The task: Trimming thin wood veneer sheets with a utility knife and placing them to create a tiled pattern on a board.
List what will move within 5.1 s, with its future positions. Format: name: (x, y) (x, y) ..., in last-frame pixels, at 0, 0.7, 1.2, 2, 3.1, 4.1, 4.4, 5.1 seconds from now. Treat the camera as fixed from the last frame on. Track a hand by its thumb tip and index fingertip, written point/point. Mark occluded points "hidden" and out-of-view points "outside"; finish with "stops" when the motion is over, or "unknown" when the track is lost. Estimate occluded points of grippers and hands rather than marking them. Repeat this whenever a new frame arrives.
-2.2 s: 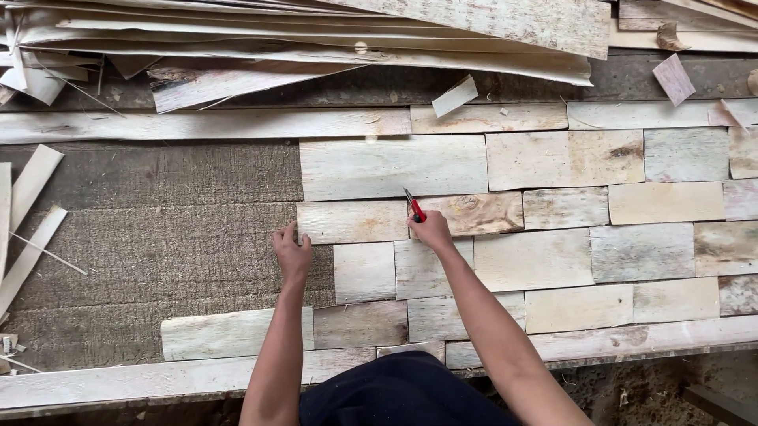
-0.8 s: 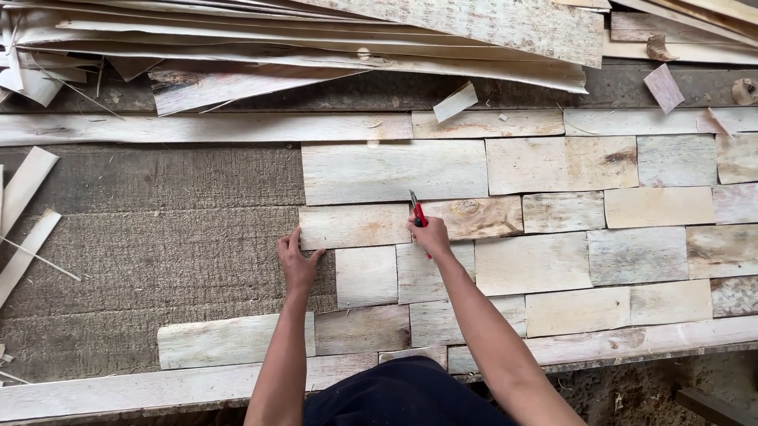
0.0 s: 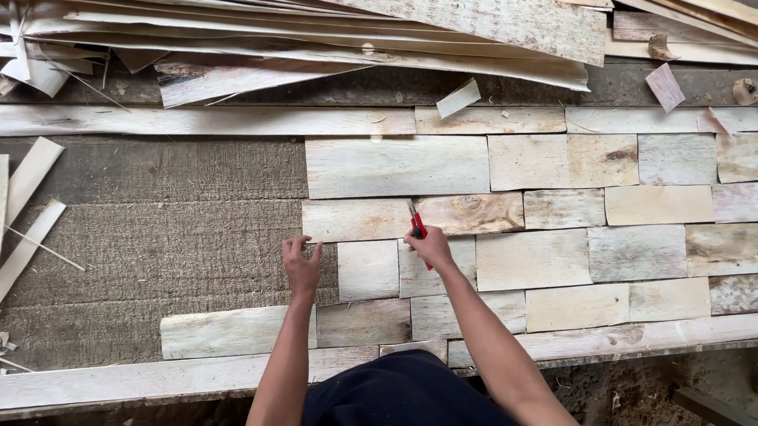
red utility knife: (419, 228) (417, 255) (419, 251) (419, 190) (371, 149) (368, 149) (369, 155) (369, 193)
left hand: (321, 243)/(311, 238) (344, 275)/(336, 262) (332, 257)/(331, 251) (353, 177)/(349, 154) stops
right hand: (404, 240)/(405, 237) (400, 267)/(401, 260) (403, 264)/(403, 258) (407, 200)/(406, 202) (366, 158)/(373, 164) (358, 156)/(367, 163) (361, 163)/(368, 171) (361, 201)/(368, 208)

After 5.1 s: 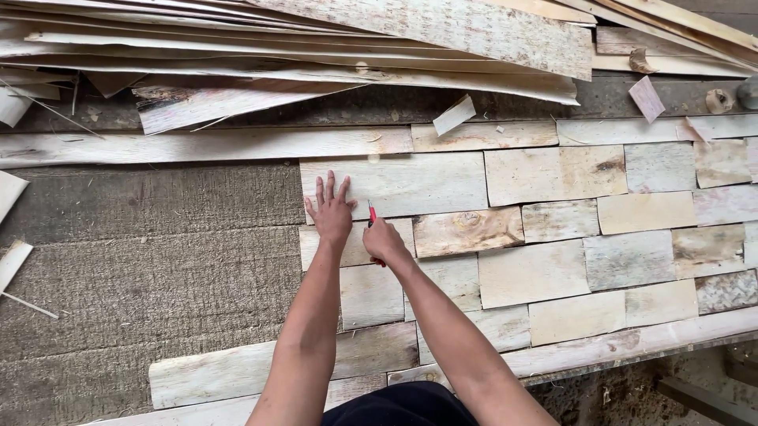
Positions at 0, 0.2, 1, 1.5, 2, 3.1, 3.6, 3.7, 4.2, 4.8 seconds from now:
red utility knife: (373, 219) (374, 228) (474, 219) (472, 220) (472, 221) (341, 315) (214, 338) (216, 333) (208, 321) (206, 320)
large pale rectangular veneer sheet: (394, 186) (394, 186) (396, 186) (396, 187) (399, 190) (259, 295) (166, 310) (170, 307) (159, 316) (162, 314)
narrow straight veneer strip: (7, 266) (7, 266) (7, 266) (7, 266) (7, 266) (7, 266) (7, 266) (7, 266) outside outside
left hand: (356, 203)/(348, 179) (356, 202)/(347, 179) (325, 203)/(303, 192) (327, 207)/(302, 193) (314, 204)/(305, 195) (166, 356)/(140, 345) (70, 355)/(50, 343) (74, 355)/(57, 344) outside outside
right hand: (367, 228)/(372, 234) (369, 239)/(374, 245) (459, 215)/(464, 219) (452, 212)/(462, 219) (454, 213)/(465, 220) (315, 321)/(328, 320) (193, 351)/(204, 347) (197, 344)/(207, 342) (194, 333)/(204, 330) (192, 329)/(200, 328)

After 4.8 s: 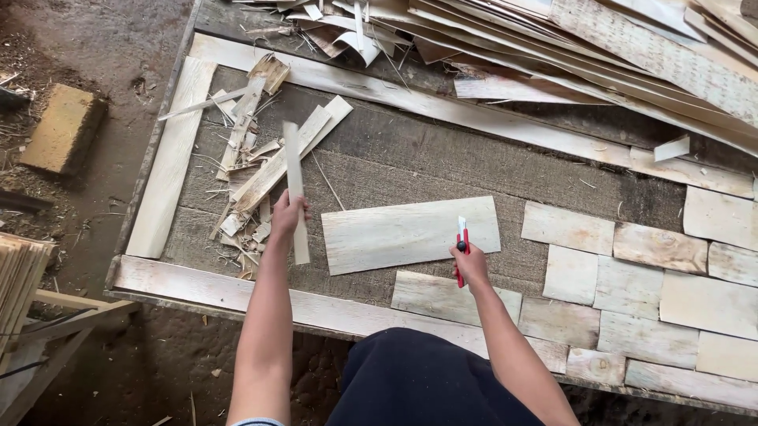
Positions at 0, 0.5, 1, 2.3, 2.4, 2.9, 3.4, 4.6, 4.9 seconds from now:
red utility knife: (462, 246) (495, 247) (502, 246) (509, 246) (506, 245) (511, 238) (484, 211) (402, 238) (402, 238)
large pale rectangular veneer sheet: (411, 234) (411, 235) (417, 234) (414, 235) (415, 236) (417, 230) (415, 213) stops
narrow straight veneer strip: (295, 193) (320, 217) (325, 214) (323, 176) (326, 204) (320, 210) (344, 203) (369, 212) (368, 213)
left hand: (301, 197)/(304, 192) (344, 241)/(326, 239) (346, 242)/(329, 237) (335, 196)/(326, 188) (346, 218)/(329, 209) (352, 237)/(329, 228) (360, 215)/(351, 207) (382, 241)/(377, 205) (382, 240)/(376, 206)
right hand: (450, 250)/(451, 251) (483, 253)/(487, 252) (490, 250)/(494, 249) (498, 246)/(503, 244) (494, 247)/(500, 243) (498, 243)/(505, 241) (473, 216)/(475, 217) (390, 256)/(395, 256) (392, 257)/(396, 257)

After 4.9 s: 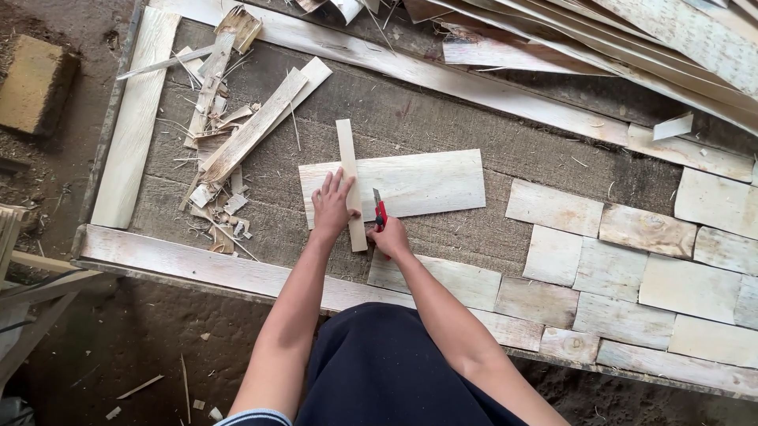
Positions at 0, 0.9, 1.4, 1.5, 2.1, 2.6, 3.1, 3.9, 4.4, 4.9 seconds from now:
red utility knife: (380, 214) (382, 217) (383, 218) (383, 218) (384, 219) (385, 219) (382, 218) (381, 212) (379, 190) (383, 204)
right hand: (369, 233)/(374, 233) (368, 234)/(372, 232) (368, 235)/(373, 233) (367, 235)/(373, 233) (368, 236)/(373, 233) (369, 236)/(374, 233) (370, 236)/(375, 236) (368, 229)/(377, 232) (369, 210)/(377, 205) (371, 228)/(381, 220)

